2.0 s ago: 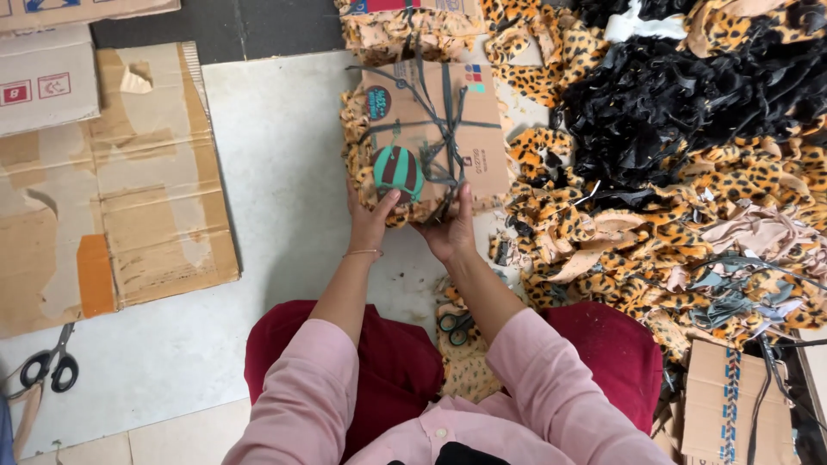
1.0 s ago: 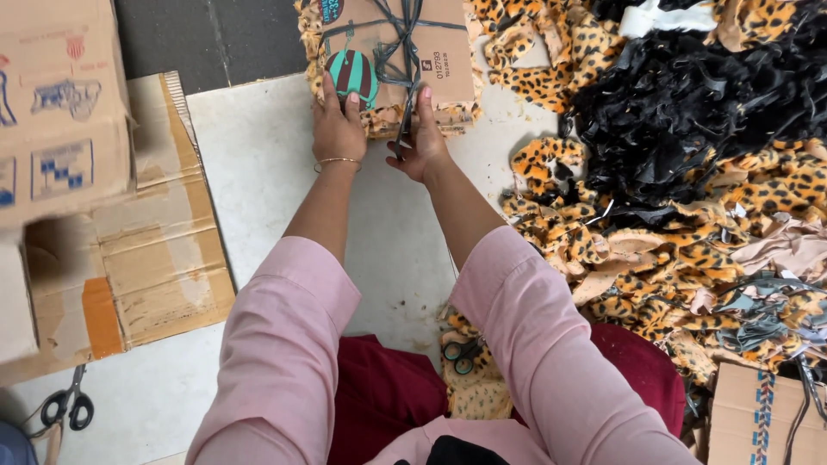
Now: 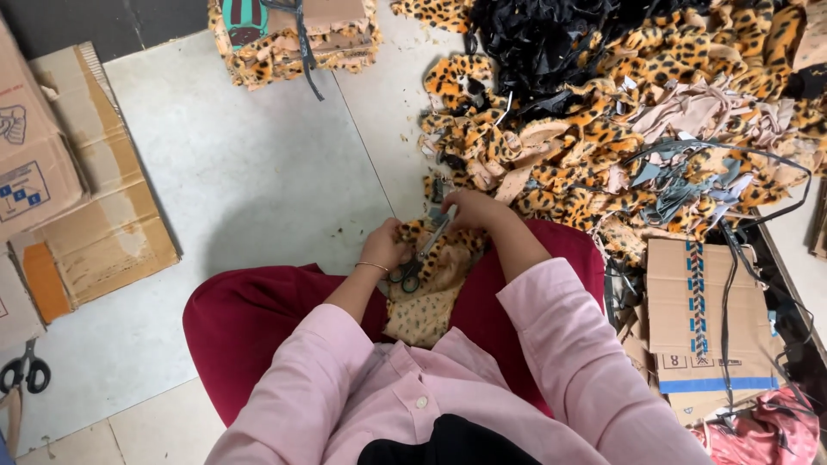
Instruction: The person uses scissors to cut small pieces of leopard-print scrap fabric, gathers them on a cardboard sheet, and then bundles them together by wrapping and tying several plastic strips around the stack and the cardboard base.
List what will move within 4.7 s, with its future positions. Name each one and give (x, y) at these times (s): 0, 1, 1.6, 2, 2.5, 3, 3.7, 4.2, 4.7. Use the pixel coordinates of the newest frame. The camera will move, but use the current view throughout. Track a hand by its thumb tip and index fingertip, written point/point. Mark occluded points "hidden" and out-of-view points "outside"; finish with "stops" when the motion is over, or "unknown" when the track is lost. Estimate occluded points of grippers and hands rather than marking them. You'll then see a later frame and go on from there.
small scissors with green-black handles: (421, 253) (482, 211) (443, 188) (384, 154) (392, 150) (392, 150) (481, 203) hidden hidden
long black plastic strip: (737, 149) (737, 149) (737, 149) (737, 149) (737, 149) (737, 149) (737, 149) (755, 158) (642, 148)
leopard-print fabric scraps: (459, 142) (459, 142) (459, 142) (485, 123) (538, 124) (518, 148) (523, 144) (541, 145) (541, 145)
left hand: (415, 245)/(405, 229) (428, 250)/(416, 222) (440, 206)/(422, 187) (398, 169)/(378, 153) (435, 187)/(420, 150) (455, 217)/(452, 211) (488, 228)/(489, 214) (574, 191)/(586, 165) (622, 159)/(621, 143)
right hand: (449, 231)/(441, 211) (461, 162)/(454, 162) (436, 167)/(430, 161) (412, 140)/(404, 120) (479, 143)/(489, 124) (473, 199)/(484, 199) (505, 153)/(505, 152) (622, 165)/(641, 160) (620, 150)/(623, 146)

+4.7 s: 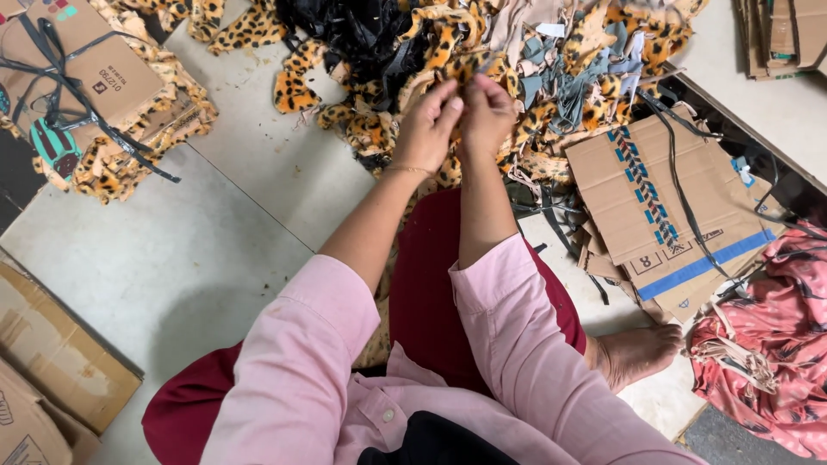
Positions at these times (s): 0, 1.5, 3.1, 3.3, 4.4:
long black plastic strip: (498, 65) (367, 139) (256, 218) (320, 259) (284, 264)
left hand: (458, 98)/(458, 78) (336, 133)/(357, 141) (133, 289)/(149, 268) (172, 285)/(205, 294) (243, 257)/(211, 266)
right hand: (470, 81)/(469, 76) (362, 132)/(358, 137) (338, 39)/(351, 37) (346, 92)/(369, 78) (347, 181)/(349, 175)

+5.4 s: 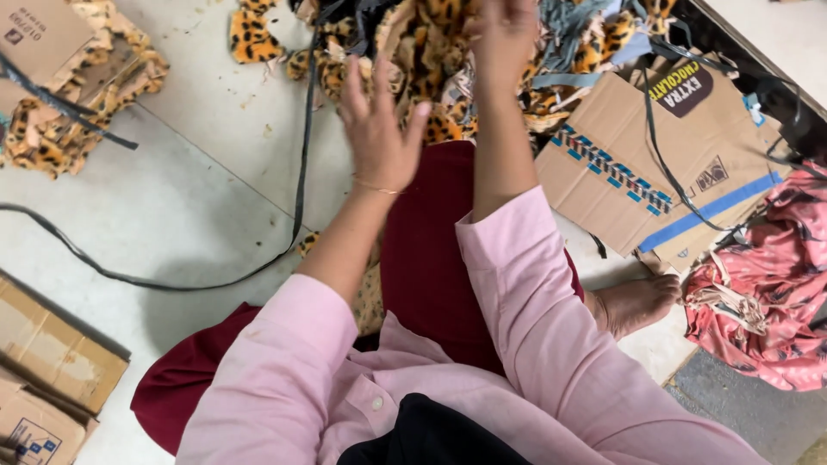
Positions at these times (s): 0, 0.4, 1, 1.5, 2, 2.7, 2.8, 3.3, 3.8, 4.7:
long black plastic strip: (287, 251) (287, 251) (287, 251) (287, 251) (287, 251) (287, 251) (287, 251) (287, 251) (287, 251) (303, 233)
black plastic strip: (659, 158) (659, 158) (672, 168) (687, 165) (680, 135) (417, 126) (344, 133) (199, 199) (192, 249) (246, 126)
left hand: (423, 103)/(380, 53) (561, 114)/(551, 76) (552, 108)/(537, 78) (554, 108)/(539, 82) (548, 93)/(548, 107) (381, 85)/(368, 56) (319, 89)/(303, 63) (159, 176)/(154, 155) (180, 192)/(170, 176) (315, 219)/(310, 212)
right hand: outside/(490, 4) (617, 88)/(630, 91) (641, 91)/(657, 115) (632, 91)/(654, 73) (566, 109)/(557, 111) (418, 154)/(417, 132) (376, 183)/(370, 166) (337, 277)/(341, 265) (324, 296)/(343, 297) (399, 70)/(386, 69)

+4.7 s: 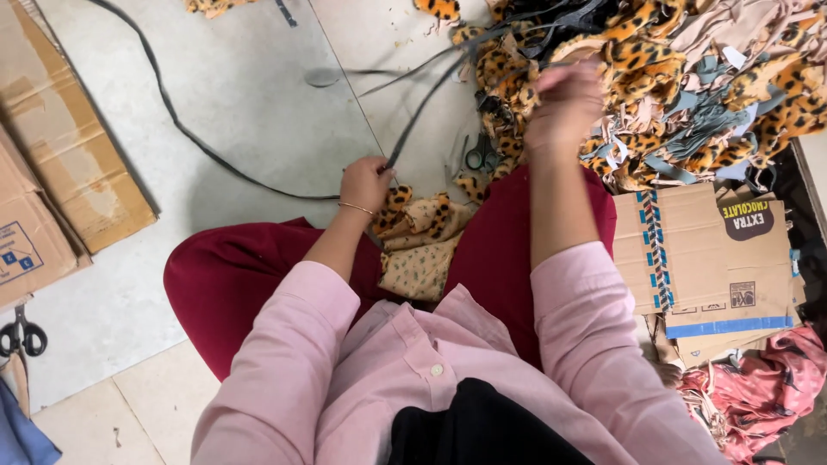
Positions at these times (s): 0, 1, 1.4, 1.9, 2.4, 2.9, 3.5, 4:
long black plastic strip: (375, 178) (393, 157) (392, 152) (328, 114) (354, 114) (332, 136) (363, 152) (296, 123)
black plastic strip: (452, 52) (509, 53) stops
left hand: (392, 171)/(389, 163) (396, 149)/(395, 145) (393, 145)/(389, 141) (268, 52)/(274, 55) (378, 130)/(355, 99) (290, 163)/(284, 139) (366, 158)/(366, 158) (215, 140)/(226, 136)
right hand: (576, 77)/(563, 70) (400, 145)/(400, 146) (403, 147)/(407, 146) (431, 162)/(416, 139) (431, 87)/(409, 74) (490, 107)/(460, 88) (374, 167)/(383, 156) (520, 80)/(511, 86)

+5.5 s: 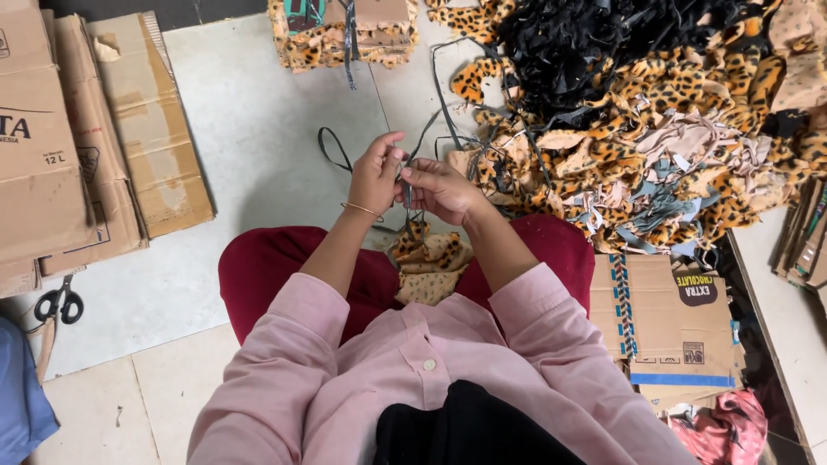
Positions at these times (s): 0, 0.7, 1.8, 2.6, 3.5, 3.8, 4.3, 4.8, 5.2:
long black plastic strip: (388, 174) (331, 148) (347, 177) (341, 177) (332, 179) (316, 168) (295, 162) (277, 161) (277, 161)
thin split black plastic strip: hidden (415, 214) (406, 158) (383, 120) (388, 122) (397, 124) (404, 130) (361, 142) (344, 142)
left hand: (396, 147)/(403, 133) (252, 103)/(274, 117) (395, 221)/(390, 203) (388, 214)/(389, 216) (368, 162)/(389, 179) (371, 154)/(379, 178) (300, 150)/(313, 144) (433, 223)/(425, 210) (398, 189)/(363, 185)
right hand: (399, 167)/(401, 172) (506, 194)/(500, 197) (395, 208)/(395, 216) (419, 231)/(400, 210) (402, 210)/(410, 223) (444, 191)/(449, 205) (484, 191)/(498, 201) (420, 182)/(409, 185) (471, 206)/(476, 187)

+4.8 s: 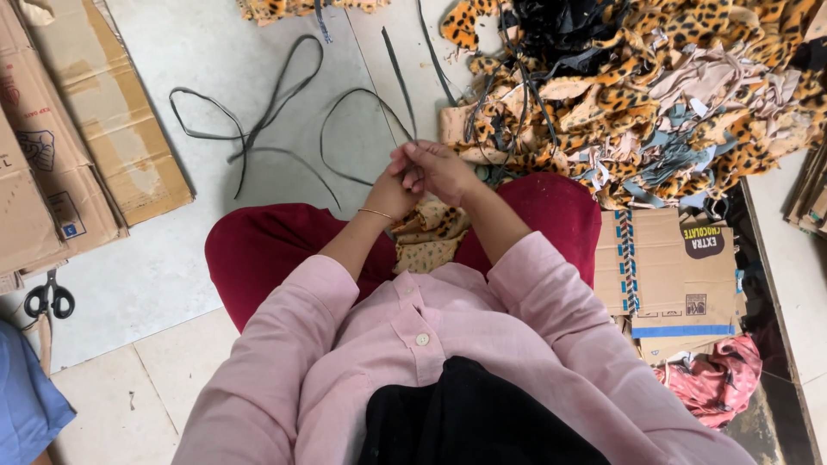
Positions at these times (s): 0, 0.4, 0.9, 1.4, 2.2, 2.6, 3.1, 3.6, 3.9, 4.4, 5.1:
thin split black plastic strip: (342, 101) (324, 101) (322, 83) (320, 76) (320, 76) (320, 76) (320, 76) (320, 76) (320, 76) (314, 67) (410, 63)
thin split black plastic strip: hidden (430, 176) (427, 187) (419, 153) (536, 108) (642, 187) (627, 210) (638, 242) stops
left hand: (426, 189)/(417, 175) (386, 154)/(349, 151) (406, 139)/(407, 150) (420, 209)/(418, 217) (558, 143)/(567, 132) (658, 199)/(670, 183) (600, 186)/(606, 168) (412, 170)/(404, 156) (374, 180)/(365, 159) (398, 161)/(396, 171) (241, 71)/(253, 82)
right hand: (408, 147)/(397, 151) (466, 167)/(471, 145) (397, 228)/(409, 239) (446, 111)/(417, 128) (530, 157)/(534, 148) (650, 205)/(642, 211) (635, 231)/(682, 209) (468, 163)/(466, 149) (413, 187)/(404, 182) (412, 177)/(409, 166) (535, 78)/(548, 50)

